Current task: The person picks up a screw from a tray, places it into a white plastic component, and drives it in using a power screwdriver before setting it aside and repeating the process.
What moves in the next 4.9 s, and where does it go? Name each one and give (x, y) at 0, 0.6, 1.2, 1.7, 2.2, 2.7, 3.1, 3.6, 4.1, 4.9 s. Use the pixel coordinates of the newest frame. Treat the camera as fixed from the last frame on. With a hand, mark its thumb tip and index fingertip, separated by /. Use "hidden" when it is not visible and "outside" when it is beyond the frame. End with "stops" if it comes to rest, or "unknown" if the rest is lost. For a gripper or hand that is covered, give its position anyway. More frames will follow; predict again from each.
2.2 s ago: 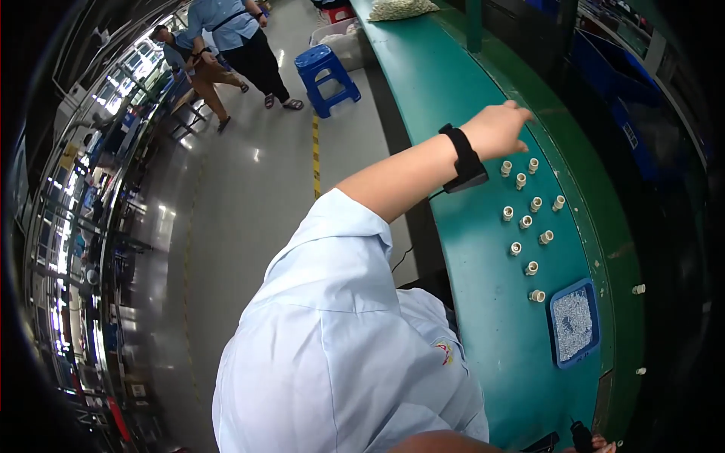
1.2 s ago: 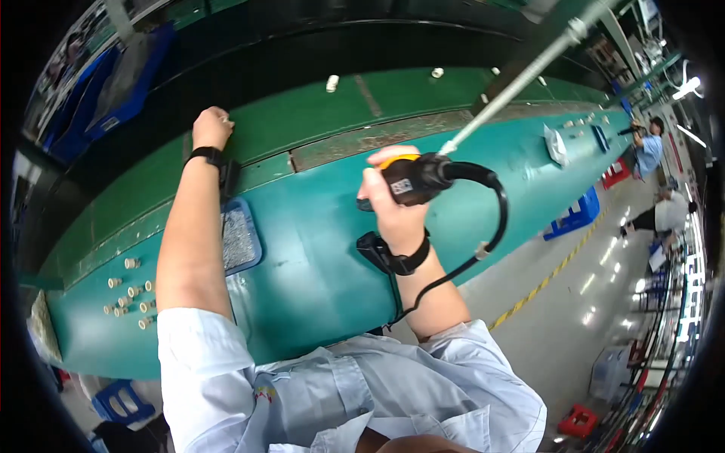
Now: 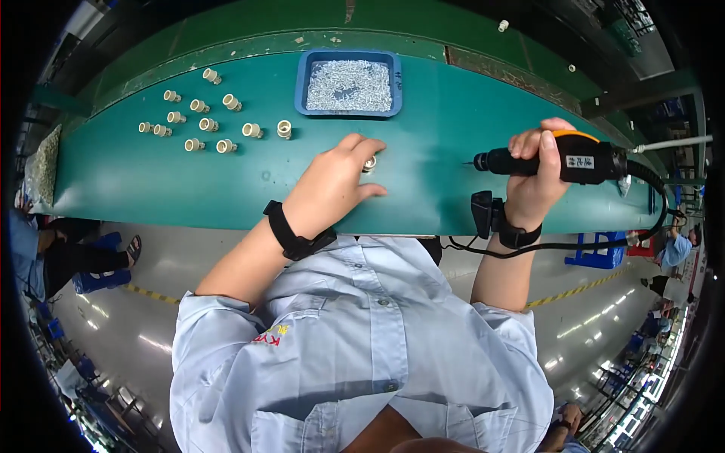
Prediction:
black and orange power screwdriver: (557, 160) (535, 139) (525, 129) (533, 123) (578, 169) (548, 145) (587, 166) (523, 158) (514, 152) (474, 113)
white plastic socket: (369, 164) (373, 161) (373, 161) (373, 161) (373, 161) (373, 161) (373, 161) (373, 161) (403, 159) (403, 160)
left hand: (379, 174)/(381, 156) (351, 105)/(347, 101) (340, 85)/(342, 82) (344, 77)/(349, 71) (406, 157)/(404, 149) (387, 154)/(389, 146) (404, 176)/(399, 166) (392, 179)/(393, 152) (409, 172)/(408, 155) (408, 170)/(408, 153)
right hand: (546, 134)/(545, 121) (501, 119)/(511, 112) (493, 116)/(500, 108) (508, 119)/(511, 99) (558, 155)/(545, 131) (516, 126)/(502, 101) (587, 170)/(546, 130) (560, 183)/(525, 126) (557, 179)/(526, 121) (450, 99)/(449, 95)

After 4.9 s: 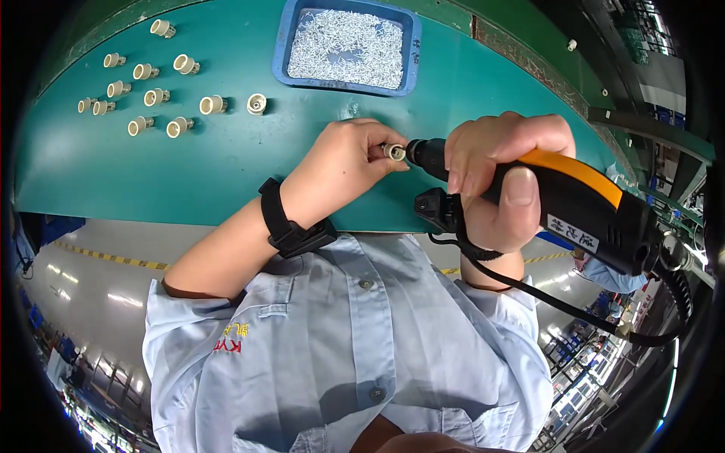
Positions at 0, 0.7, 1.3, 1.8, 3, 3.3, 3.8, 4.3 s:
black and orange power screwdriver: (538, 195) (579, 226) (580, 219) (555, 266) (538, 198) (528, 190) (595, 242) (581, 230)
white plastic socket: (395, 152) (392, 150) (392, 150) (392, 150) (393, 154) (393, 153) (418, 15) hidden
left hand: (399, 165)/(401, 144) (367, 91)/(365, 68) (367, 50)/(367, 50) (389, 185)/(389, 175) (389, 163)/(397, 144) (391, 162)/(399, 143) (418, 32)/(415, 7) (303, 22)/outside
right hand: (522, 176)/(504, 139) (613, 273)/(609, 211) (613, 256)/(605, 196) (591, 331)/(595, 269) (548, 201)/(519, 145) (524, 192)/(500, 144) (629, 298)/(637, 256) (605, 258)/(605, 218)

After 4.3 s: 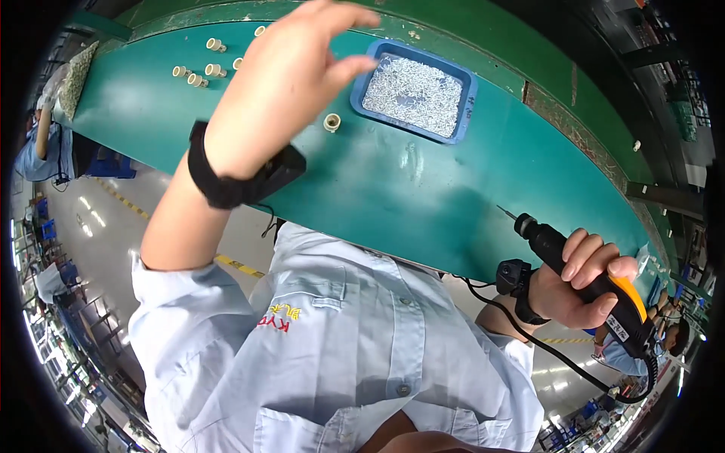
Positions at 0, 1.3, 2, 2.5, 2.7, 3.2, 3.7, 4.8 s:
black and orange power screwdriver: (589, 279) (582, 258) (584, 253) (583, 256) (580, 260) (575, 263) (547, 268) (551, 241)
white plastic socket: (332, 122) (423, 186) stops
left hand: (363, 63)/(361, 25) (426, 197)/(432, 172) (418, 94)/(412, 91) (412, 96)/(410, 93) (414, 103)/(416, 101) (401, 149)/(410, 136) (408, 204)/(414, 192) (425, 198)/(428, 179)
right hand: (611, 308)/(615, 267) (607, 289)/(607, 240) (605, 283)/(604, 233) (612, 307)/(616, 235) (606, 312)/(612, 234) (610, 317)/(613, 249) (579, 333)/(585, 257) (585, 279)/(570, 207)

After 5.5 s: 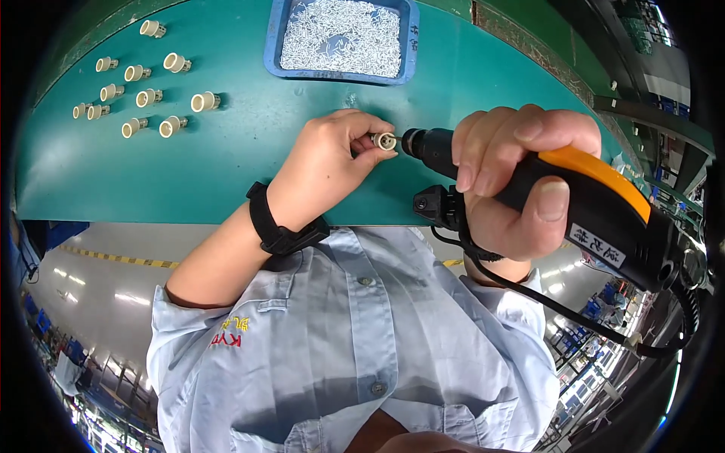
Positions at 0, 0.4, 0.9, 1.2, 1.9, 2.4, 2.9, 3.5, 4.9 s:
black and orange power screwdriver: (549, 195) (533, 188) (587, 223) (576, 210) (580, 212) (576, 247) (565, 250) (549, 203) (585, 223)
white plastic socket: (385, 142) (389, 142) (392, 141) (391, 139) (391, 139) (391, 139) (391, 139) (386, 145) outside
left hand: (388, 152)/(387, 132) (389, 152)/(388, 134) (391, 131)/(394, 109) (361, 53)/(361, 46) (349, 32)/(351, 29) (390, 164)/(393, 153) (395, 178)/(400, 159) (389, 156)/(395, 134) outside
right hand: (568, 197)/(529, 119) (528, 187)/(506, 127) (631, 297)/(634, 208) (612, 274)/(607, 188) (617, 258)/(609, 191) (619, 328)/(632, 262) (609, 327)/(619, 251) (584, 252)/(554, 163) (614, 257)/(609, 203)

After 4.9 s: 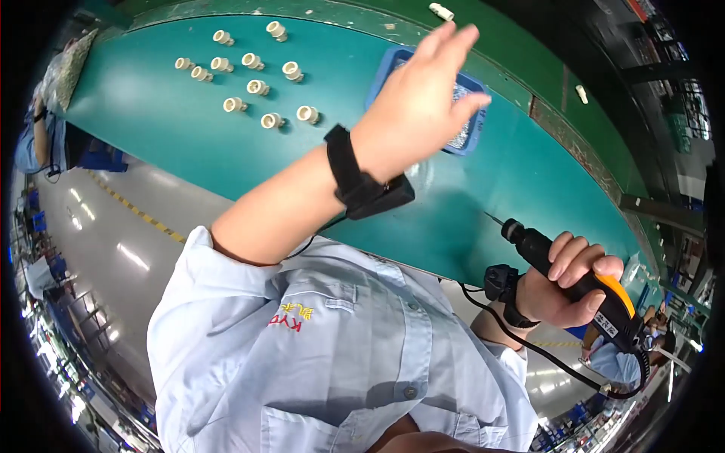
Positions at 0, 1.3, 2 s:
black and orange power screwdriver: (580, 280) (587, 230) (593, 264)
left hand: (473, 86)/(462, 39) (422, 201)/(429, 189) (442, 126)/(444, 110)
right hand: (601, 308)/(601, 265) (594, 213)/(592, 202) (605, 262)/(602, 233)

